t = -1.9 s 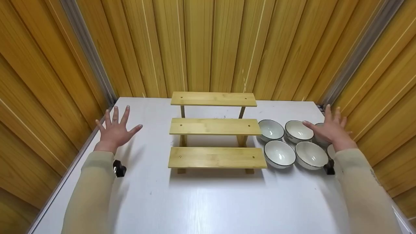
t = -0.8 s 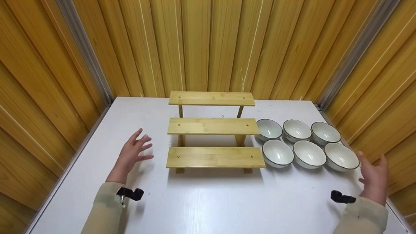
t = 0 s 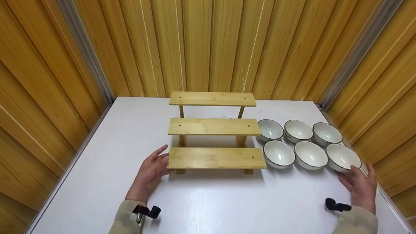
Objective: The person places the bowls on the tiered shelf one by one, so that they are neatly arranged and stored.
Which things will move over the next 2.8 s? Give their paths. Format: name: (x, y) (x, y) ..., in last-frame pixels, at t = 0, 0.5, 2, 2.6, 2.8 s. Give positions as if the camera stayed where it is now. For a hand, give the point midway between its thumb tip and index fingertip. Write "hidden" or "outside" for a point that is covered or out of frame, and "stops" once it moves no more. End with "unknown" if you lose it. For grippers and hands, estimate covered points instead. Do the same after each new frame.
white bowl with dark rim: (343, 159) (342, 159) (338, 144) (313, 125) (305, 119)
right hand: (363, 165) (357, 163) (355, 149) (329, 128) (323, 121)

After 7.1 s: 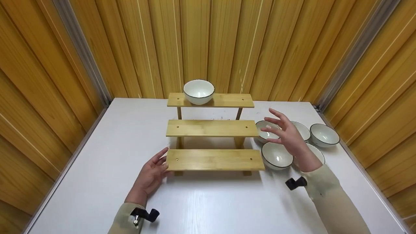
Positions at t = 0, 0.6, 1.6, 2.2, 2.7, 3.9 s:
white bowl with dark rim: (315, 155) (315, 155) (308, 156) (308, 156) (313, 153) (294, 122)
right hand: (270, 120) (317, 139) (320, 158) (319, 158) (324, 156) (306, 123)

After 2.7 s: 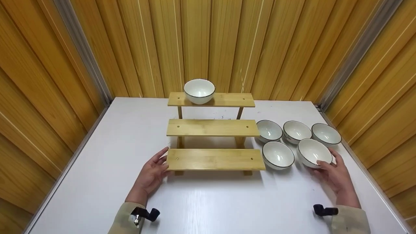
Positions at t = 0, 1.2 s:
white bowl with dark rim: (314, 153) (295, 122)
right hand: (325, 156) (308, 123)

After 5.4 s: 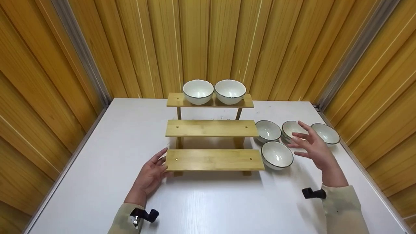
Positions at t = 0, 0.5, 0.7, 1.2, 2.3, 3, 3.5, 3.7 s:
white bowl with dark rim: (277, 156) (277, 156) (277, 156) (277, 156) (280, 154) (289, 141) (276, 130) (267, 127)
right hand: (300, 131) (300, 145) (296, 148) (287, 155) (289, 153) (299, 140) (286, 129) (278, 125)

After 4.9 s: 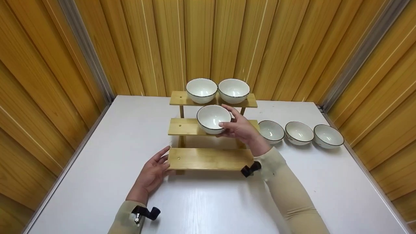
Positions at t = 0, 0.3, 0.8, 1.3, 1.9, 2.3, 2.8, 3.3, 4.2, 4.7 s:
white bowl with dark rim: (214, 120) (205, 120) stops
right hand: (224, 117) (215, 117) (214, 117) (215, 116) (225, 121) (237, 124) (262, 129) (296, 134) (339, 144) (340, 140)

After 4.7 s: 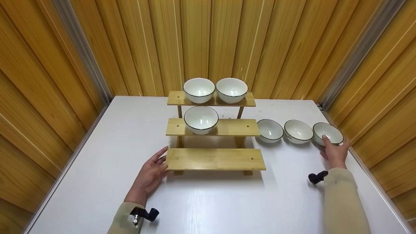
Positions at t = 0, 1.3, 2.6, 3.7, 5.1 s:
white bowl with dark rim: (328, 135) (332, 132) (294, 122) (242, 120) (235, 120)
right hand: (340, 138) (342, 136) (307, 123) (254, 119) (257, 124)

